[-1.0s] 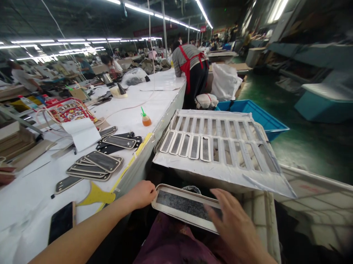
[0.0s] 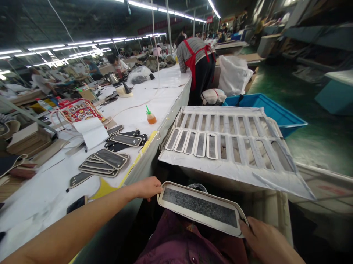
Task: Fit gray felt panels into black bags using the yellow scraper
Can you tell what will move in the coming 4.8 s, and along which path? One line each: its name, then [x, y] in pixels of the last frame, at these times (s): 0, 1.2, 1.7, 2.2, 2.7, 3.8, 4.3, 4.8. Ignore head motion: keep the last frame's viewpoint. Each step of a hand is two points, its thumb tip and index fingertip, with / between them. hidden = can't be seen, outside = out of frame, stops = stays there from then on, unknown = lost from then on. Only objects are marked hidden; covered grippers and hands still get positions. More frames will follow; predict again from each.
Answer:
gray felt panel with white border: [201, 208] [200, 205] [195, 205] [190, 203] [191, 203] [196, 206] [193, 205] [196, 205]
black bag with wrapped handle: [202, 227] [201, 224] [195, 222] [190, 190] [191, 190] [193, 220] stops
left hand: [165, 188]/[157, 198] [167, 189]/[160, 194] [167, 190]/[159, 196] [208, 233]/[225, 219] [204, 226]/[223, 219] [162, 188]/[159, 193] [162, 188]/[157, 196] [164, 192]/[156, 194]

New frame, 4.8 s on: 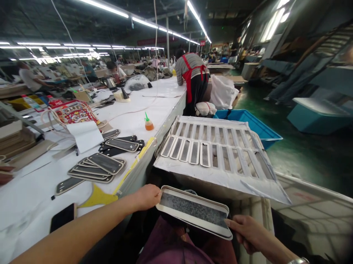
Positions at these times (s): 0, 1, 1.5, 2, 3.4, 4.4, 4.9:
gray felt panel with white border: [194, 210] [196, 211] [196, 204] [194, 208] [193, 214] [186, 217] [185, 216]
black bag with wrapped handle: [190, 227] [193, 226] [191, 190] [192, 220] [192, 231] [191, 202] [190, 203]
left hand: [163, 198]/[155, 199] [166, 195]/[159, 194] [166, 191]/[160, 198] [164, 191]/[160, 200] [205, 209]/[211, 213] [213, 224]/[215, 219] [212, 218]/[214, 202]

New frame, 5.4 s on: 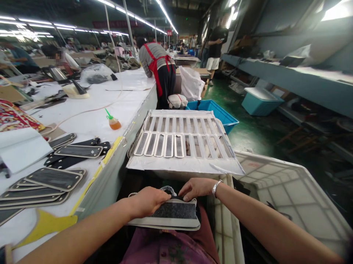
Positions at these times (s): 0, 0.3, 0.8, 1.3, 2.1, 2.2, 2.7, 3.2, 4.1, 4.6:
gray felt panel with white border: [164, 210] [165, 210] [161, 209] [157, 206] [166, 205] [164, 205] [162, 210] [166, 206] [160, 207] [159, 205]
black bag with wrapped handle: [174, 200] [171, 199] [161, 198] [151, 195] [162, 193] [161, 193] [163, 198] [158, 194] [176, 229] [180, 228]
left hand: [165, 204]/[171, 205] [163, 206]/[173, 201] [147, 201]/[155, 204] [133, 198]/[142, 200] [134, 201]/[146, 195] [137, 201]/[148, 195] [134, 205]/[142, 201] [140, 203]/[145, 199] [183, 223]/[183, 228] [183, 218]/[181, 221]
right hand: [185, 202]/[178, 197] [176, 200]/[171, 197] [166, 197]/[163, 197] [153, 196]/[150, 196] [173, 196]/[169, 197] [178, 196]/[173, 195] [141, 197]/[148, 203] [168, 194]/[167, 199] [201, 226]/[197, 230] [198, 221]/[196, 226]

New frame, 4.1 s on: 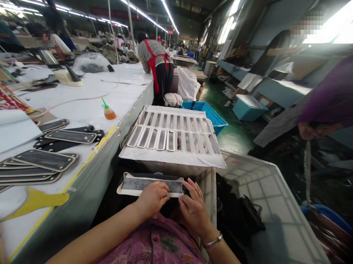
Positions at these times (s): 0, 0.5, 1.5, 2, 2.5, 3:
black bag with wrapped handle: [163, 202] [166, 201] [153, 203] [141, 196] [152, 192] [146, 192]
left hand: [169, 197]/[169, 201] [169, 194]/[167, 196] [155, 191]/[153, 194] [139, 188]/[136, 190] [123, 187]/[125, 189] [116, 188]/[116, 190]
right hand: [183, 198]/[180, 202] [182, 196]/[180, 200] [166, 209]/[161, 194] [147, 202]/[145, 190] [140, 199]/[136, 188] [129, 198]/[124, 188]

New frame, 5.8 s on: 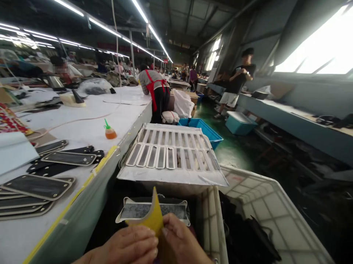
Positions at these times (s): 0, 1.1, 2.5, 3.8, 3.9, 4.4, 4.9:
gray felt panel with white border: [148, 211] [159, 199] [157, 206] stops
black bag with wrapped handle: [138, 200] [157, 190] [153, 197] [154, 197] [154, 196] [157, 193] [160, 212]
yellow scraper: [153, 219] [192, 198] [187, 196] [188, 199] [188, 202] [192, 213] [217, 187]
left hand: [147, 243]/[163, 232] [182, 189]/[189, 203] [177, 189]/[179, 212] [180, 199]/[180, 212] [181, 200]/[182, 212] [187, 203]/[190, 210] [185, 199]/[187, 206]
right hand: [164, 227]/[162, 226] [187, 188]/[190, 199] [178, 188]/[184, 197] [179, 193]/[185, 202] [179, 194]/[184, 203] [184, 200]/[188, 211] [211, 174]/[208, 193]

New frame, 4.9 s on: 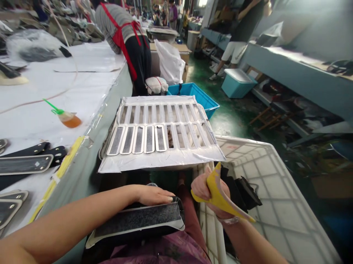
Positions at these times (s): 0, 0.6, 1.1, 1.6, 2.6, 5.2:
gray felt panel with white border: [138, 220] [139, 221] [140, 222] [141, 222] [145, 221] [133, 226]
black bag with wrapped handle: [138, 235] [140, 236] [142, 237] [142, 237] [146, 237] [130, 212]
yellow scraper: [219, 197] [167, 218] [192, 192] [186, 209] [209, 198] hidden
right hand: [209, 170]/[205, 197] [158, 189]/[164, 211] [185, 166]/[186, 191] [179, 182]/[179, 208] [206, 172]/[202, 199] unknown

